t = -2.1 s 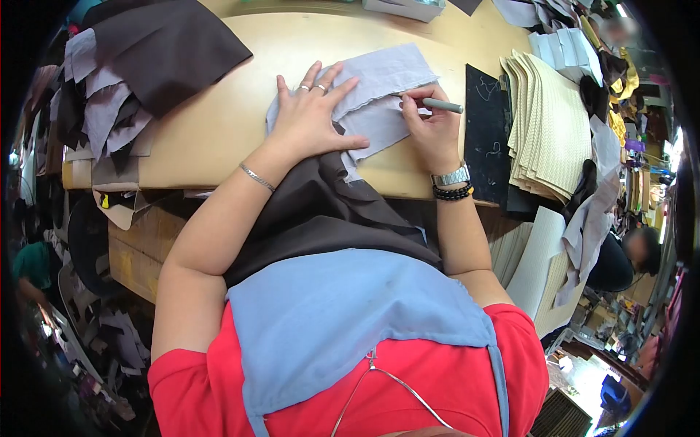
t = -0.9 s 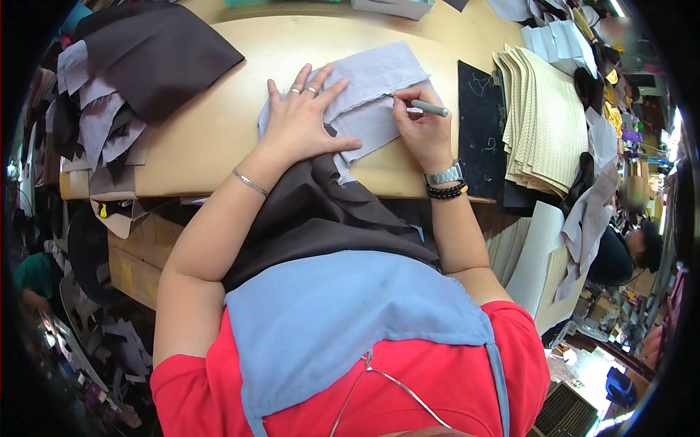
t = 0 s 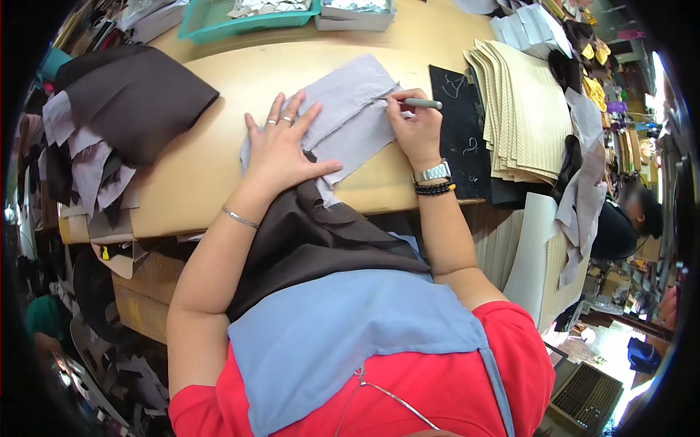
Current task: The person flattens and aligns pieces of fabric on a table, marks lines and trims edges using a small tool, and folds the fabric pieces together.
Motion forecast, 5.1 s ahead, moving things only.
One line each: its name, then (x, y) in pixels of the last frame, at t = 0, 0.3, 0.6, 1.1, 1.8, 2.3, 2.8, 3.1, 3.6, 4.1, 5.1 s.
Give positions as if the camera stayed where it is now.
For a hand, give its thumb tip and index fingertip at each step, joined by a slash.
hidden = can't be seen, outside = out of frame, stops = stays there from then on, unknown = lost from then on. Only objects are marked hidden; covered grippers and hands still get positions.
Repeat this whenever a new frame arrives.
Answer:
dark brown fabric piece with lilac lining: (314, 197) (314, 197) (315, 197) (315, 199) (314, 201) (313, 198) (312, 195) (314, 179) stops
small pointed tool with grey-green handle: (416, 102) (419, 101) (456, 92) (416, 110) (415, 110) (431, 98) (446, 81) (443, 86) stops
right hand: (389, 100)/(394, 98) (398, 97)/(403, 96) (430, 85)/(438, 81) (385, 110)/(390, 105) (395, 103)/(399, 100) (414, 91)/(416, 90) (440, 101)/(446, 90) (398, 108)/(401, 101) (388, 112)/(384, 97) (386, 112)/(382, 100) (381, 112)/(381, 97)

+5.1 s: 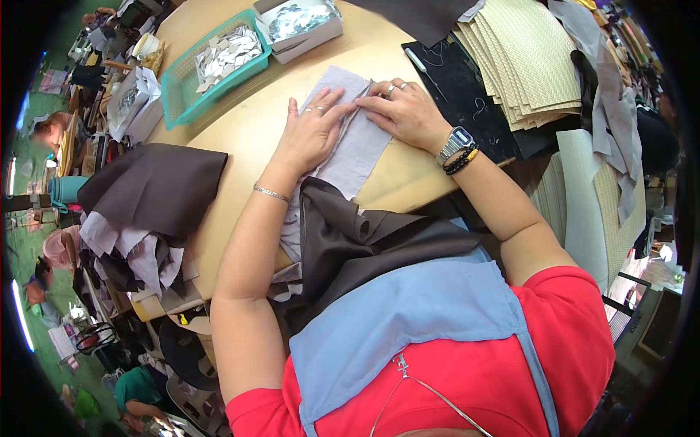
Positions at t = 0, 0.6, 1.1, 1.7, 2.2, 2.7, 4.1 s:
left hand: (337, 121)/(352, 106) (345, 117)/(359, 94) (352, 120)/(360, 94) (353, 120)/(359, 93) (354, 122)/(361, 96) (353, 126)/(357, 102) (334, 172)/(329, 149)
right hand: (371, 116)/(364, 102) (371, 109)/(375, 86) (371, 110)/(372, 86) (369, 118)/(364, 90) (372, 114)/(371, 92) (371, 115)/(366, 92) (376, 121)/(353, 115)

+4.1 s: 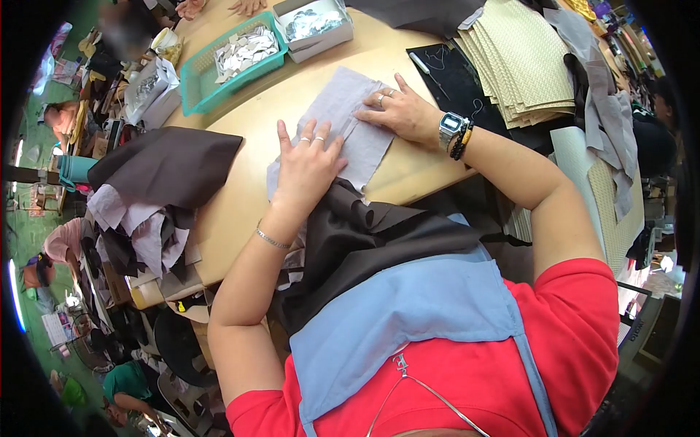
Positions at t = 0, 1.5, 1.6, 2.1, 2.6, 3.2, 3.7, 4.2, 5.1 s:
small pointed tool with grey-green handle: (422, 66) (364, 59) (355, 70) (361, 101) (360, 105) (359, 105) (370, 94) (370, 92) (420, 60)
left hand: (341, 162)/(338, 140) (351, 162)/(334, 128) stops
right hand: (382, 117)/(361, 111) (372, 77)/(359, 70) (355, 88)/(344, 84) (350, 118)/(351, 105) (349, 120)/(351, 110) (348, 121)/(351, 114) (358, 105)/(358, 101) (357, 102)/(361, 95) (410, 65)/(419, 52)

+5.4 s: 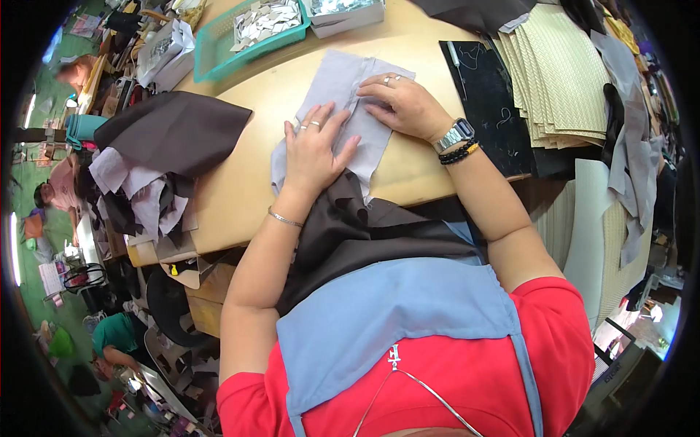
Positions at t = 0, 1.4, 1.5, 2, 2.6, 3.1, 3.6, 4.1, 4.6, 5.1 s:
left hand: (356, 140)/(344, 114) (342, 158)/(332, 144) (341, 160)/(329, 148) (338, 173)/(329, 155) (332, 178)/(325, 162) (332, 176)/(325, 164) (347, 169)/(343, 147) stops
right hand: (369, 108)/(364, 94) (363, 133)/(345, 128) (363, 133)/(344, 127) (363, 138)/(342, 136) (360, 151)/(335, 149) (364, 147)/(340, 138) (360, 142)/(346, 122) (357, 139)/(354, 103) (351, 108)/(362, 67) (366, 95)/(370, 75)

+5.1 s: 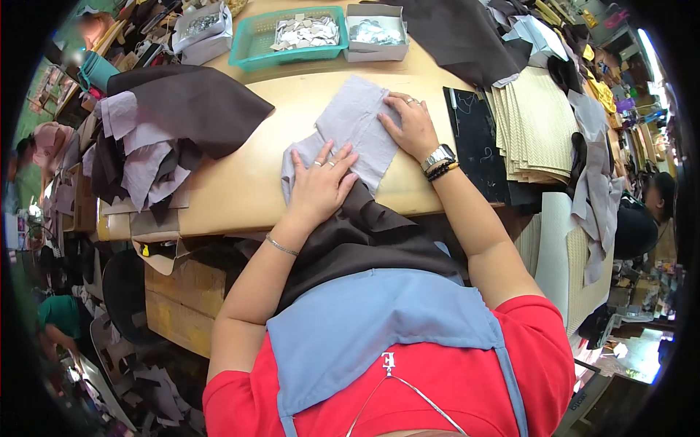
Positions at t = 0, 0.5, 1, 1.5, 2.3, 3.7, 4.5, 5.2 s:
dark brown fabric piece with lilac lining: (357, 198) (359, 195) (354, 184) (349, 188) (352, 184) (351, 195) (354, 197) (358, 206)
left hand: (354, 177)/(354, 157) (356, 174)/(353, 156) (379, 97)/(375, 91) (374, 89)/(367, 89) (375, 100)/(369, 99) (380, 155)/(370, 121) (380, 155)/(370, 121) (353, 186)/(341, 158)
right hand: (380, 117)/(386, 102) (367, 140)/(362, 117) (385, 118)/(385, 105) (387, 117)/(386, 106) (386, 116)/(386, 103) (380, 120)/(370, 102) (376, 103)/(385, 79) (370, 120)/(372, 107)

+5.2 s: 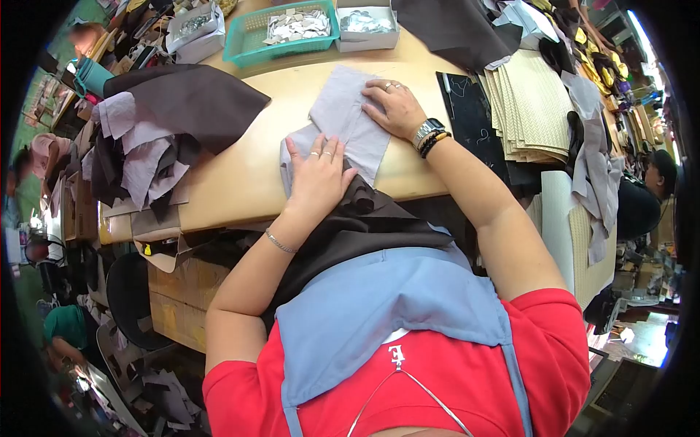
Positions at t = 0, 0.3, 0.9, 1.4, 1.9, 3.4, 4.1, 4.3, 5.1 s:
dark brown fabric piece with lilac lining: (358, 191) (358, 192) (356, 194) (352, 192) (349, 194) (311, 106) (312, 161) (305, 155) (287, 152)
left hand: (352, 171)/(338, 145) (352, 170)/(337, 143) (349, 176)/(335, 152) (347, 175)/(335, 154) (342, 178)/(331, 154) (117, 85)/(134, 68) unknown
right hand: (365, 106)/(366, 94) (356, 147)/(347, 131) (361, 155)/(344, 150) (357, 164)/(348, 141) (357, 132)/(357, 103) (495, 24)/(513, 4) (419, 108)/(401, 102) (430, 85)/(415, 82) (590, 373)/outside

